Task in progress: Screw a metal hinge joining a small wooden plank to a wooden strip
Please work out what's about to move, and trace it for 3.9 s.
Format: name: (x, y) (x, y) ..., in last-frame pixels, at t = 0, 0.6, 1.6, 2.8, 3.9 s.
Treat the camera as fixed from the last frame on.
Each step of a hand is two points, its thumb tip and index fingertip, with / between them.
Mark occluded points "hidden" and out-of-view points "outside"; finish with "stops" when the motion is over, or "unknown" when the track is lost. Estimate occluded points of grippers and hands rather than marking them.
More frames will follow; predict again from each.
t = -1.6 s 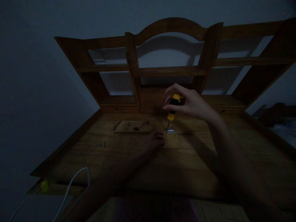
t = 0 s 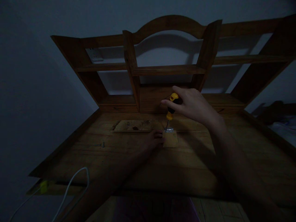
yellow and black screwdriver: (171, 110) (172, 114) (171, 113) (175, 107) (213, 119)
left hand: (167, 139)/(163, 134) (167, 139)/(163, 134) (167, 139)/(165, 131) (167, 139)/(165, 131) (158, 132)/(157, 125)
right hand: (165, 103)/(170, 99) (175, 117)/(169, 107) (169, 117)/(167, 108) (171, 107)/(175, 98) (222, 107)/(222, 112)

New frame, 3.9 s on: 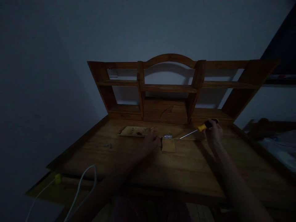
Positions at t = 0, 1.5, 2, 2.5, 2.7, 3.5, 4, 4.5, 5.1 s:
yellow and black screwdriver: (203, 127) (206, 130) (201, 131) (201, 133) (202, 133) (202, 132) (200, 122) (180, 106) (178, 109)
left hand: (159, 136)/(158, 130) (168, 128)/(166, 128) (169, 127)/(169, 129) (167, 126)/(168, 128) (169, 127)/(169, 128) (170, 132)/(171, 131) stops
right hand: (209, 118)/(210, 122) (209, 125)/(210, 128) (203, 124)/(202, 127) (201, 127)/(200, 127) (201, 127)/(200, 127) (202, 126)/(200, 126) (204, 115)/(202, 118) (178, 102)/(183, 101) (175, 106)/(178, 103)

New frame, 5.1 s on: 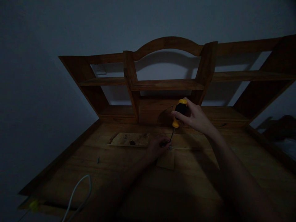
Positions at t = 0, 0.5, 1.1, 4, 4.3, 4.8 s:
yellow and black screwdriver: (178, 117) (179, 117) (176, 121) (174, 122) (173, 125) (175, 122)
left hand: (170, 144)/(170, 141) (170, 144)/(170, 142) (170, 144)/(171, 143) (180, 127)/(173, 108) (177, 129)/(177, 119) (173, 145)/(180, 134)
right hand: (173, 114)/(179, 109) (173, 113)/(180, 109) (172, 117)/(172, 108) unknown

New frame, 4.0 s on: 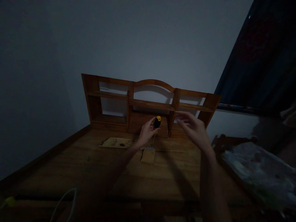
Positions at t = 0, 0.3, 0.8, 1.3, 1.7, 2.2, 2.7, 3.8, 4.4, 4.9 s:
left hand: (160, 129)/(156, 118) (158, 131)/(158, 125) (155, 142)/(159, 134) (156, 142)/(158, 134) (156, 141)/(159, 133) (153, 140)/(157, 133) stops

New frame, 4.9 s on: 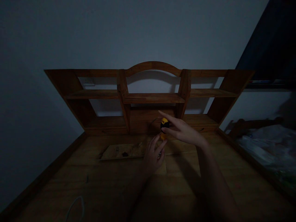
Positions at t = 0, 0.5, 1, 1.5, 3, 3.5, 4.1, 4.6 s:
left hand: (162, 150)/(167, 140) (162, 150)/(166, 140) (163, 150)/(167, 139) (152, 143)/(154, 138) (158, 144)/(159, 146) (159, 144)/(158, 146) (158, 144)/(159, 144) (162, 147)/(162, 144)
right hand: (163, 128)/(158, 112) (160, 127)/(156, 114) (157, 127)/(157, 118) (158, 125)/(161, 121) (160, 125)/(159, 116) (159, 124)/(160, 117) (159, 124)/(162, 122) (166, 126)/(160, 117)

